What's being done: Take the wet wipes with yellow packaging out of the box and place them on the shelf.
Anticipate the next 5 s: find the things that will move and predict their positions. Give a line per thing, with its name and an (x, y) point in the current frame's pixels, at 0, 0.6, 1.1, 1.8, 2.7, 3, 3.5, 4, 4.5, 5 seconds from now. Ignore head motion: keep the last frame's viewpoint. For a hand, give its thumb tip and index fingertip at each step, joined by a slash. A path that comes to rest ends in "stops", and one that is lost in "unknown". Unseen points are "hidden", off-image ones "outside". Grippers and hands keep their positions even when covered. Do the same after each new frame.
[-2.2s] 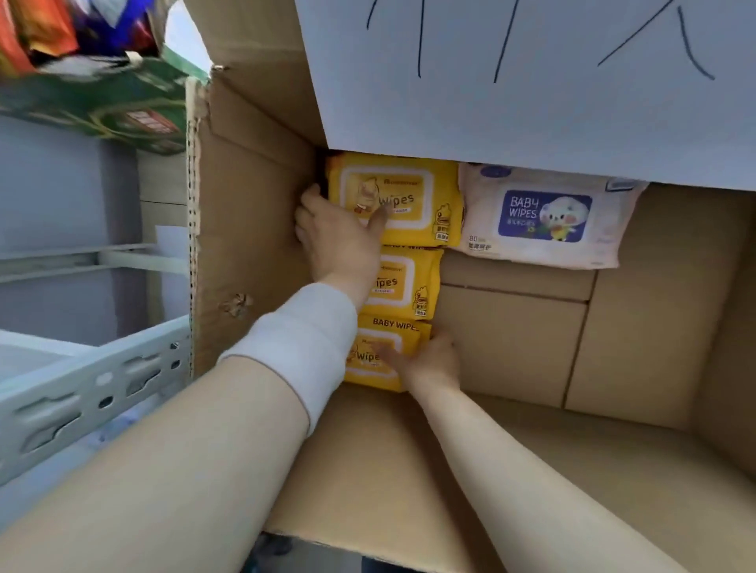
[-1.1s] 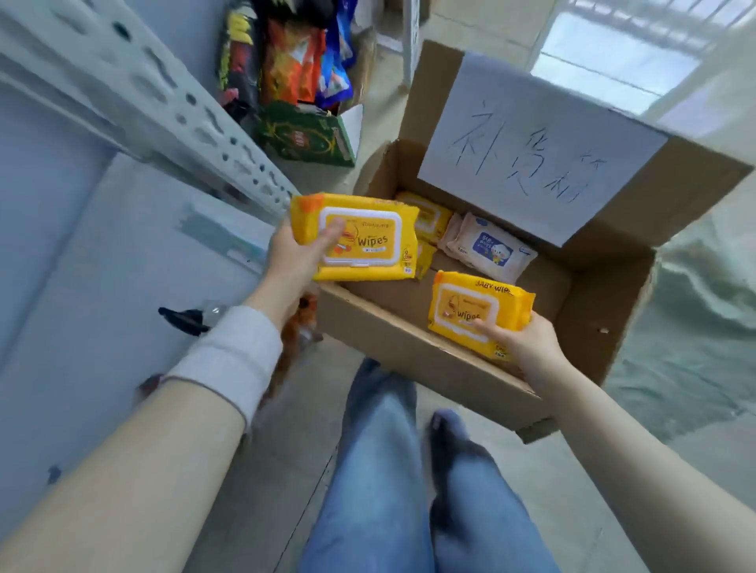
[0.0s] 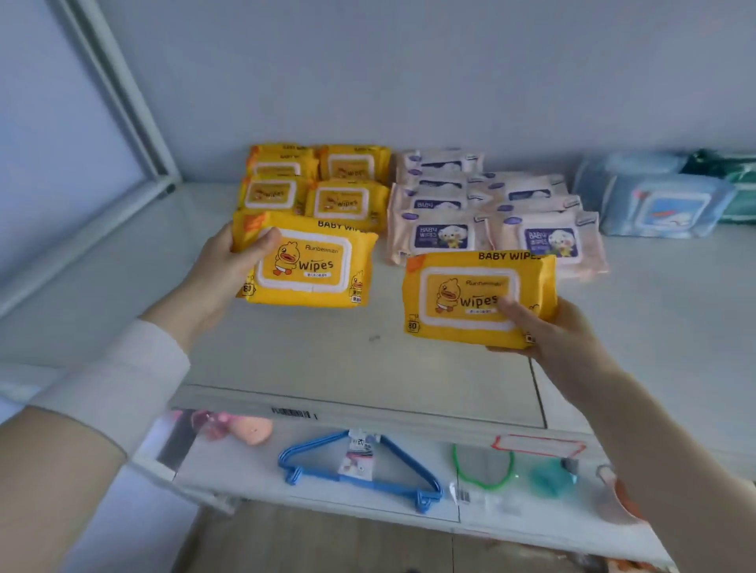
yellow wipes pack: (305, 260) (255, 214) hidden hidden hidden hidden hidden hidden hidden hidden
yellow wipes pack: (478, 299) (346, 225) stops
left hand: (281, 229)/(281, 225) (244, 195)/(247, 201) (356, 209)/(363, 192) outside outside outside outside outside outside outside
right hand: (503, 301)/(496, 292) (350, 220)/(378, 211) (413, 221)/(436, 201) outside outside outside outside outside outside outside

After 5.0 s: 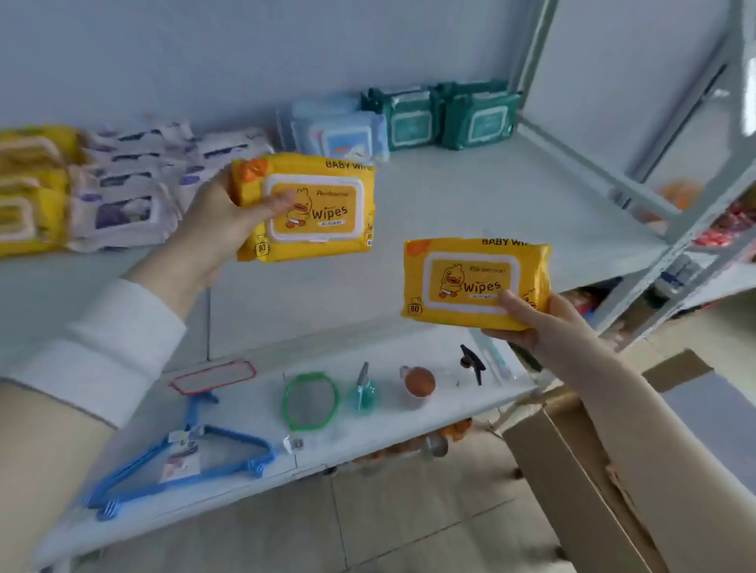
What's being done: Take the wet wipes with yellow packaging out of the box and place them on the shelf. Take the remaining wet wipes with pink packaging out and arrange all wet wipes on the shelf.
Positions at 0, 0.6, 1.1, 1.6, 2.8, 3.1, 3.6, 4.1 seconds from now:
yellow wipes pack: (305, 207) outside outside outside stops
yellow wipes pack: (476, 284) (89, 270) outside stops
pink wipes pack: (651, 498) (651, 498) (651, 498) (651, 498) (651, 498) (651, 498) (657, 501) (640, 529)
pink wipes pack: (621, 459) (621, 459) (621, 459) (621, 459) (621, 459) (621, 459) (616, 461) (632, 494)
left hand: (294, 190)/(280, 171) outside outside (46, 265)/(73, 239) (658, 460)/(648, 452) (652, 475)/(638, 468) (631, 447)/(625, 459) (639, 477)/(626, 469)
right hand: (505, 294)/(494, 284) (122, 271)/(114, 266) outside/(53, 242) (135, 285)/(174, 252) outside (683, 521)/(700, 548) (648, 506)/(653, 511) (637, 542)/(640, 542)

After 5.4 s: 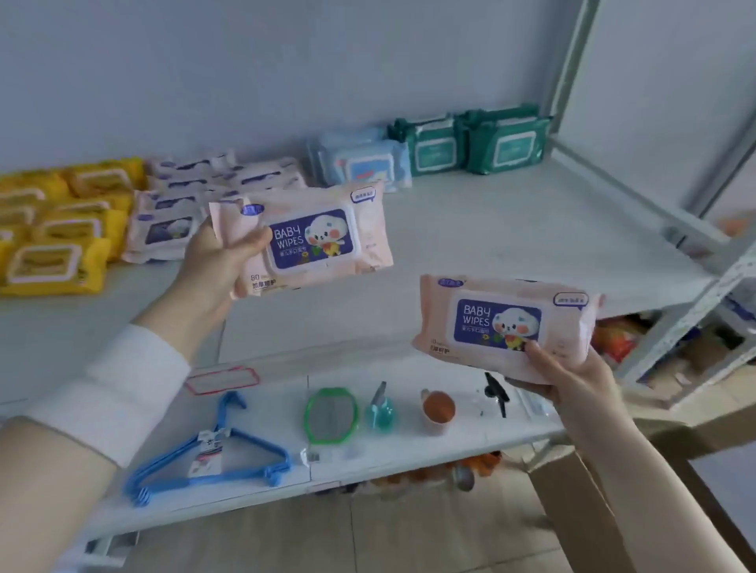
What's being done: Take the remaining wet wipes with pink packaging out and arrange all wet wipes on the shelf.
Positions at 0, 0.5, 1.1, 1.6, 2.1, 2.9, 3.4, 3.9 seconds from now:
yellow wipes pack: (16, 178) (16, 178) (16, 178) (16, 178) (16, 178) (0, 173) outside outside
yellow wipes pack: (15, 196) (15, 196) (15, 196) (15, 196) (21, 198) (3, 185) outside outside
yellow wipes pack: outside outside outside outside (4, 221) (10, 211) (12, 210) outside
pink wipes pack: (506, 325) (267, 241) (243, 231) hidden hidden hidden hidden hidden
pink wipes pack: (304, 239) (158, 262) (163, 266) stops
left hand: (269, 231)/(263, 213) (120, 251)/(121, 241) (78, 206)/(89, 190) outside outside outside outside outside/(16, 235)
right hand: (528, 350)/(526, 327) (282, 250)/(291, 238) (185, 184)/(201, 161) outside/(23, 186) (13, 227)/(29, 198) (28, 216)/(26, 175) outside/(10, 170) outside

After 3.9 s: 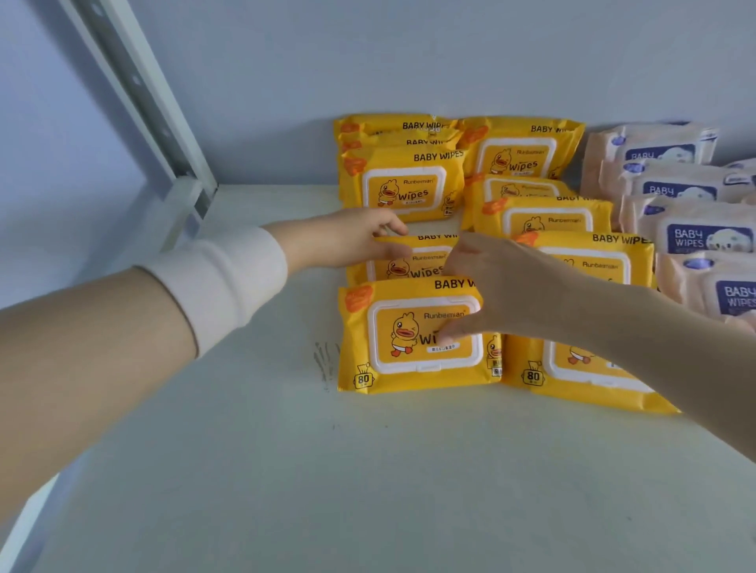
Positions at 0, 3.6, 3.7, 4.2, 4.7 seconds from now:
yellow wipes pack: (410, 262) (464, 176) stops
yellow wipes pack: (591, 260) (591, 260) (591, 260) (591, 260) (570, 268)
yellow wipes pack: (419, 334) (456, 227) stops
yellow wipes pack: (520, 148) (520, 148) (520, 148) (520, 148) (551, 127)
yellow wipes pack: (520, 188) (542, 177) (545, 167) (556, 148) (558, 144)
yellow wipes pack: (543, 219) (635, 199) (645, 194) (585, 183) (570, 183)
left hand: (414, 252)/(410, 231) (541, 190)/(514, 176) (540, 168)/(527, 146) (569, 140)/(538, 130) (524, 188)/(529, 131)
right hand: (437, 331)/(439, 278) (577, 246)/(560, 188) (590, 248)/(558, 194) (565, 187)/(575, 161) (569, 277)/(550, 216)

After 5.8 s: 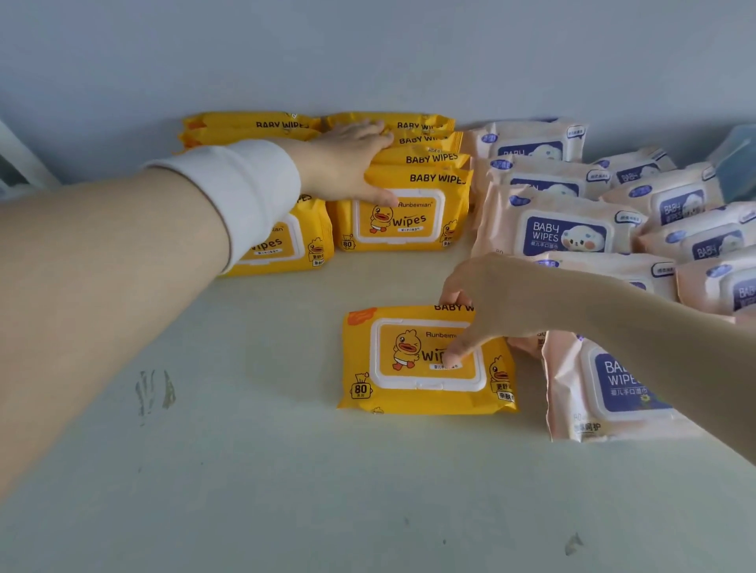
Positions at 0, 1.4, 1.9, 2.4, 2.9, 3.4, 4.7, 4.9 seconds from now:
yellow wipes pack: (402, 210) (429, 172) (462, 181) stops
yellow wipes pack: (428, 359) (395, 228) (410, 244) stops
yellow wipes pack: (413, 141) (409, 137) hidden hidden hidden hidden (388, 140) (388, 140)
pink wipes pack: (526, 141) (526, 141) (526, 141) (526, 141) (533, 132) (537, 131) (550, 117) (547, 116)
pink wipes pack: (543, 180) (543, 180) (543, 180) (572, 181) (575, 148) (542, 150) (586, 133) (580, 132)
pink wipes pack: (561, 228) (561, 228) (561, 228) (548, 227) (539, 207) (539, 216) (525, 194) (519, 193)
left hand: (397, 201)/(390, 128) (381, 251)/(396, 126) (487, 203)/(469, 145) (549, 170)/(526, 174) (544, 126)/(523, 146) (531, 133)/(509, 135) (516, 212)/(530, 105) (511, 206)/(529, 105)
right hand: (433, 360)/(429, 299) (416, 243)/(466, 179) (522, 194)/(553, 136) (568, 253)/(563, 202) (558, 211)/(558, 167) (553, 219)/(547, 165) (546, 211)/(569, 111) (542, 212)/(564, 114)

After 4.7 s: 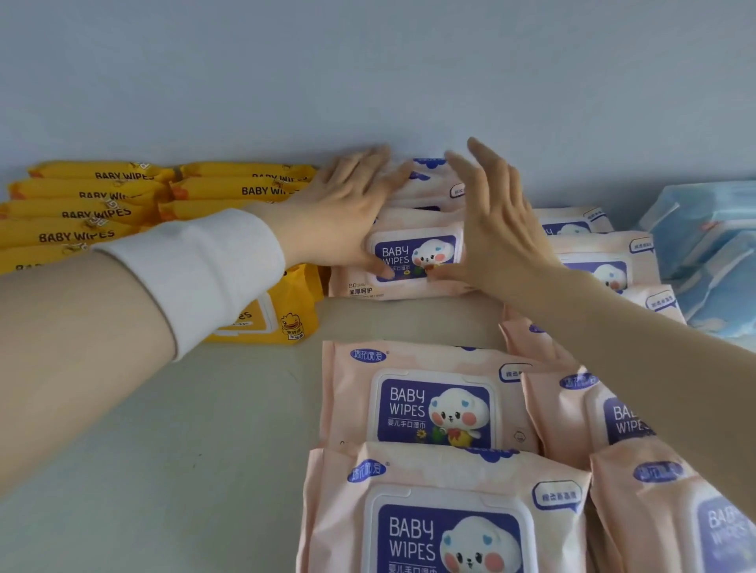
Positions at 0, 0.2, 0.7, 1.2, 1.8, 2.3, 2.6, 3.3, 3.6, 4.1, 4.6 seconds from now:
pink wipes pack: (446, 520) (446, 520) (446, 520) (437, 547) (405, 351) (401, 294) (403, 301) (401, 294) (408, 302) stops
pink wipes pack: (423, 169) (423, 167) (422, 166) (398, 166) stops
pink wipes pack: (423, 194) (423, 191) (424, 193) (399, 215) (399, 215) (399, 215) (399, 215) (399, 215) hidden hidden hidden
pink wipes pack: (408, 253) (406, 250) (408, 249) (452, 220) stops
pink wipes pack: (428, 399) (428, 399) (428, 399) (421, 395) (428, 280) (425, 229) (431, 231) (430, 223) (445, 227) (470, 234) (495, 241)
pink wipes pack: (573, 222) (573, 222) (573, 222) (573, 222) (573, 222) (573, 222) (573, 222) (573, 222) (573, 222) (554, 212) (582, 177)
pink wipes pack: (602, 260) (602, 260) (602, 260) (602, 260) (602, 260) (602, 260) (602, 260) (602, 260) (602, 260) (567, 262) (554, 228)
left hand: (393, 274)/(407, 155) (393, 267)/(407, 154) (397, 258)/(401, 152) (433, 396)/(428, 354) (429, 274)/(431, 259) (398, 299)/(402, 201) (390, 334)/(402, 203) (367, 329)/(392, 207) (543, 218)/(533, 172) (534, 227)/(507, 219) (582, 179)/(560, 164)
right hand: (430, 274)/(447, 162) (431, 274)/(449, 165) (424, 268)/(452, 159) outside/(463, 434) (438, 374)/(452, 301) (428, 304)/(457, 215) (440, 327)/(474, 207) (437, 316)/(476, 193) (575, 264)/(593, 188) (598, 288)/(587, 220) (596, 224)/(612, 184)

